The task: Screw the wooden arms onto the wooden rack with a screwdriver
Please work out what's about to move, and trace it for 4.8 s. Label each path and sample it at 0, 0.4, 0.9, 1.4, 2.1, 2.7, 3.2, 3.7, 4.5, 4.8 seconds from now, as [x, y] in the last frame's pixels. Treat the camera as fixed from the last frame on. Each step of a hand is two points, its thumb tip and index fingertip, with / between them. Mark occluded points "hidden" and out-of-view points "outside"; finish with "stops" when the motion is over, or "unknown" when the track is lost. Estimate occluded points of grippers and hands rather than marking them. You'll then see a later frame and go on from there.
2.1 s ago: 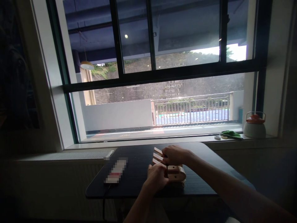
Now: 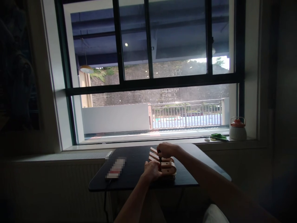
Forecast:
black and red screwdriver: [160, 159] [161, 158] [160, 158] [160, 159] [160, 160] [160, 160] [160, 159] [161, 147] hidden hidden
right hand: [159, 159]/[158, 155] [158, 159]/[158, 155] [157, 157]/[157, 154] [157, 157]/[157, 153] [157, 157]/[157, 153] [157, 157]/[157, 154] [160, 156]/[159, 157] [161, 144]/[161, 146] [159, 142]/[157, 143] [162, 144]/[160, 145]

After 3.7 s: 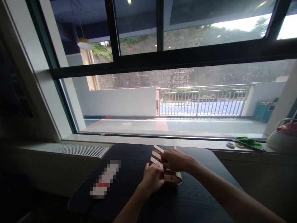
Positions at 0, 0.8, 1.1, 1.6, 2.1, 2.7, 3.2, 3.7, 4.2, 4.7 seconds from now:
black and red screwdriver: [164, 167] hidden hidden [162, 162] [162, 160] [162, 160] [163, 160] [164, 159] [163, 161] [163, 162]
left hand: [166, 178]/[166, 177] [165, 174]/[166, 171] stops
right hand: [165, 163]/[164, 165] [163, 158]/[160, 157] [167, 161]/[164, 162] [165, 159]/[164, 161] [164, 159]/[163, 160] [165, 159]/[164, 161] [166, 159]/[165, 161] [167, 158]/[164, 158] [167, 161]/[166, 161] [167, 161]/[165, 161]

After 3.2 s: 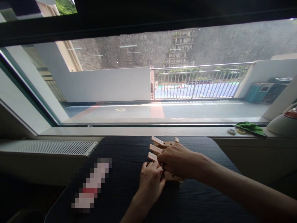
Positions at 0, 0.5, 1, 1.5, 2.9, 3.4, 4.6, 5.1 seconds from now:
black and red screwdriver: [163, 167] [164, 165] [164, 168] [163, 169] [164, 169] hidden [164, 150] [163, 149]
left hand: [164, 178]/[165, 174] [164, 178]/[165, 175] [163, 178]/[165, 173] [164, 178]/[165, 173] [164, 177]/[166, 173] [164, 178]/[165, 173] [165, 162]/[164, 159] [161, 158]/[162, 152]
right hand: [167, 166]/[166, 167] [168, 164]/[164, 164] [169, 167]/[168, 168] [169, 168]/[167, 168] [167, 164]/[166, 166] [167, 165]/[165, 168] [161, 143]/[160, 146] [161, 146]/[156, 144]

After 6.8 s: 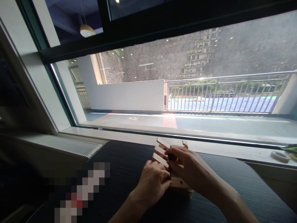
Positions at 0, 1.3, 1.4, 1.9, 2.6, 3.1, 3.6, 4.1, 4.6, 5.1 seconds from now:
left hand: [170, 181]/[168, 184] [171, 180]/[170, 184] [171, 181]/[170, 184] [173, 185]/[171, 184] [172, 180]/[174, 181] [171, 180]/[174, 180] [171, 180]/[173, 182] [170, 180]/[172, 183] [173, 182]/[172, 183] [171, 181]/[176, 178]
right hand: [169, 160]/[163, 158] [172, 160]/[164, 157] [173, 159]/[167, 158] [172, 159]/[165, 157] [170, 163]/[167, 160] [170, 163]/[166, 163] [170, 161]/[165, 162] [171, 158]/[164, 159] [172, 160]/[162, 155] [171, 163]/[164, 160]

